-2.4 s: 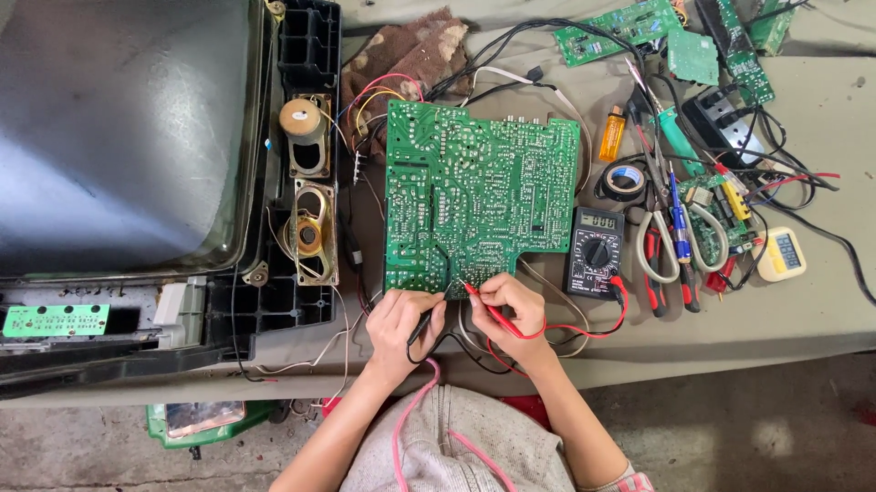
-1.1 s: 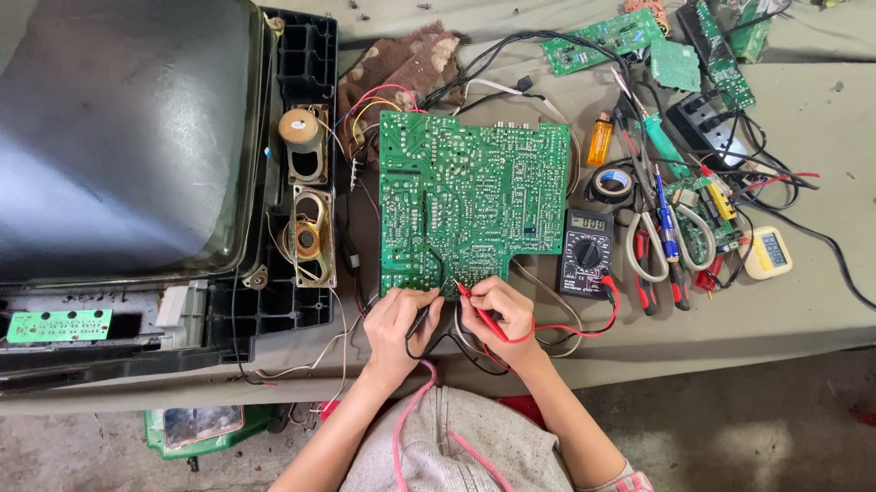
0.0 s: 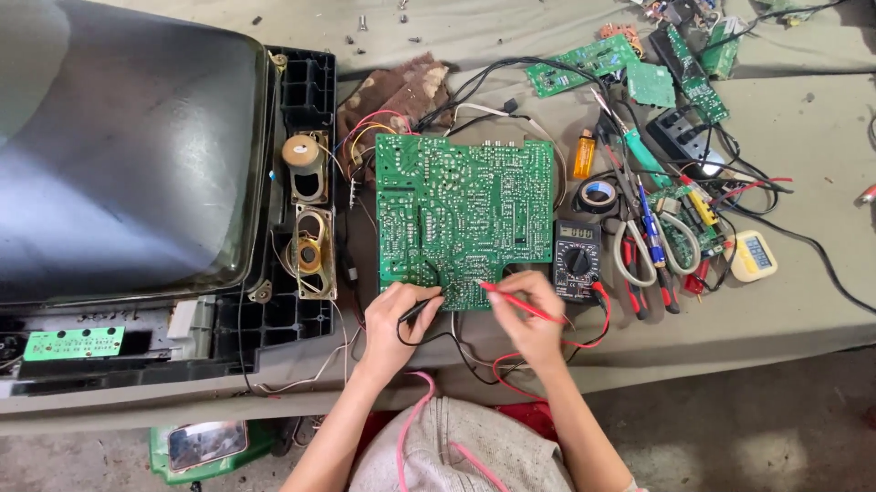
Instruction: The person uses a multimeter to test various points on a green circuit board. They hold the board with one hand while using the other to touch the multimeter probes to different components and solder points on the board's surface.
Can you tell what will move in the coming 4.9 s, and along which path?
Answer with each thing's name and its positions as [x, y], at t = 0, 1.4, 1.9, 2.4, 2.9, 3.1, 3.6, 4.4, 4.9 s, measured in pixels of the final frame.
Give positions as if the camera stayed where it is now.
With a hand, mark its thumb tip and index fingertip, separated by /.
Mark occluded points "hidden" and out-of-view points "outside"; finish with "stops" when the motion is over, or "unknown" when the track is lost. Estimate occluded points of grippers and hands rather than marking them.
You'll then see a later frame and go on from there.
red multimeter probe: [517, 302] [489, 312] [489, 311] [485, 315] [494, 314] stops
right hand: [489, 295]/[499, 290] [471, 300]/[479, 305] [472, 301]/[481, 305] [468, 304]/[474, 309] [476, 302]/[483, 305] stops

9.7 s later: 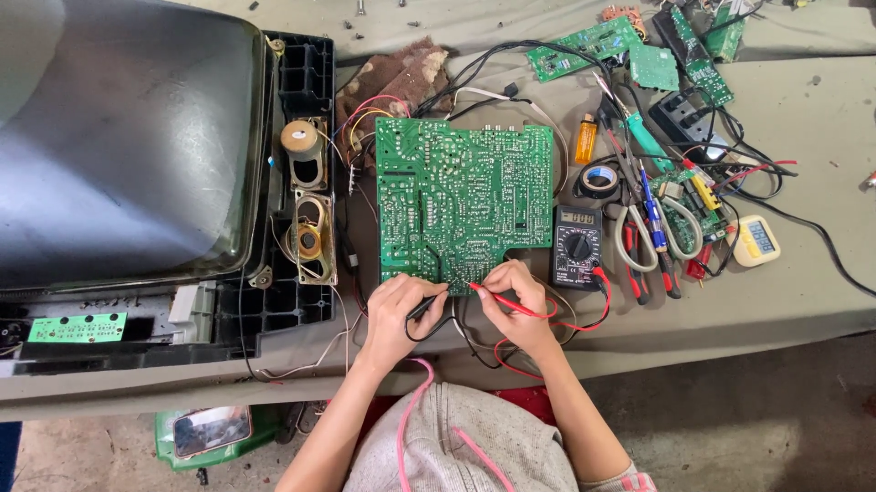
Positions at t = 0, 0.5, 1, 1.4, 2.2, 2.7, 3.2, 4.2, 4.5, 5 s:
right hand: [480, 289]/[490, 293] [478, 290]/[488, 294] [469, 293]/[479, 292] [465, 292]/[472, 289] [468, 291]/[473, 291] [466, 292]/[474, 292] [468, 289]/[473, 289] [471, 293]/[477, 296] stops

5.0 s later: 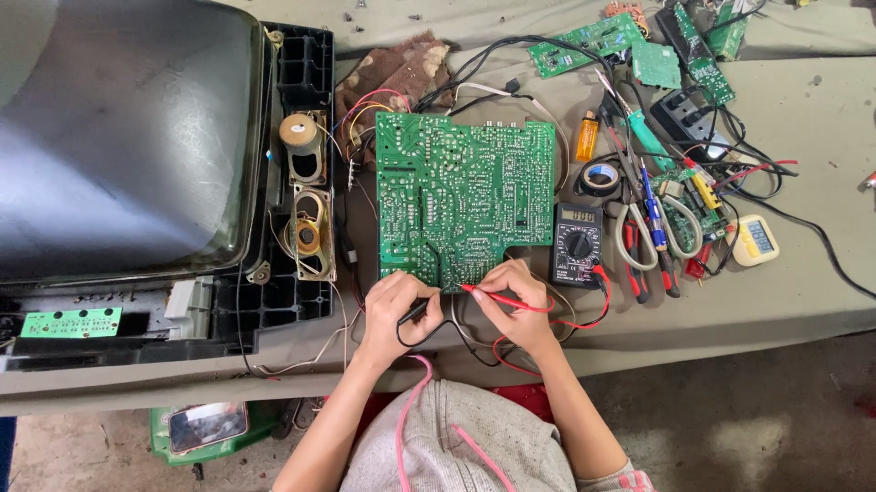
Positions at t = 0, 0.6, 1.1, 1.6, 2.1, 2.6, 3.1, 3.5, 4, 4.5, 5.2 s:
red multimeter probe: [495, 298] [501, 295] [498, 294] [499, 286] [494, 286] [495, 287] [493, 283] [493, 285] [492, 277] [488, 277] [481, 274]
left hand: [439, 291]/[434, 300] [444, 288]/[444, 291] [447, 288]/[445, 290] [443, 285]/[445, 284] [441, 283]/[441, 285] [442, 282]/[442, 285] [444, 281]/[442, 282] [444, 281]/[444, 281] [437, 281]/[437, 278] stops
right hand: [476, 290]/[483, 293] [480, 286]/[487, 289] [477, 285]/[484, 287] [485, 281]/[486, 276] [476, 283]/[478, 277] [476, 282]/[478, 279] [476, 279]/[476, 274] [475, 281]/[475, 276] [474, 272]/[476, 266] [470, 272]/[470, 267] [467, 267]/[467, 258]

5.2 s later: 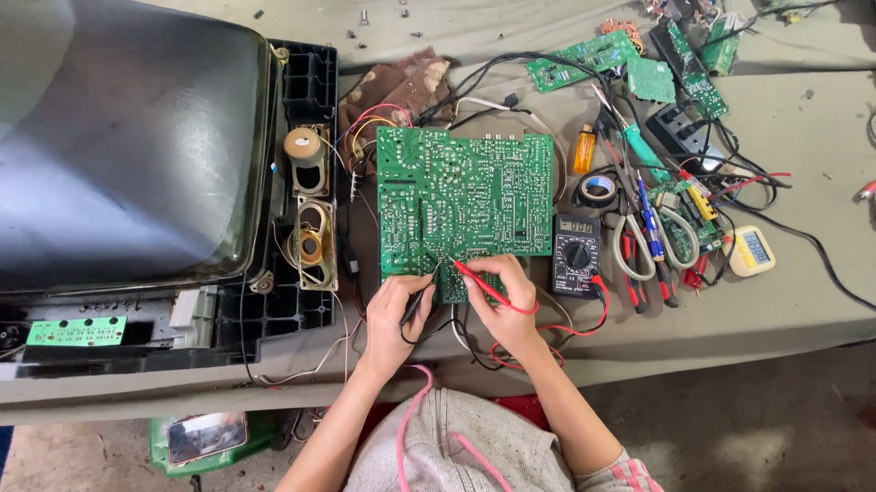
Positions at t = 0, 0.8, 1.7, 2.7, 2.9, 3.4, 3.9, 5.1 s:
right hand: [467, 276]/[466, 267] [458, 275]/[460, 273] [459, 277]/[462, 278] [456, 274]/[458, 274] [456, 275]/[459, 274] [460, 271]/[459, 266] [458, 273]/[458, 273] [452, 277]/[447, 270]

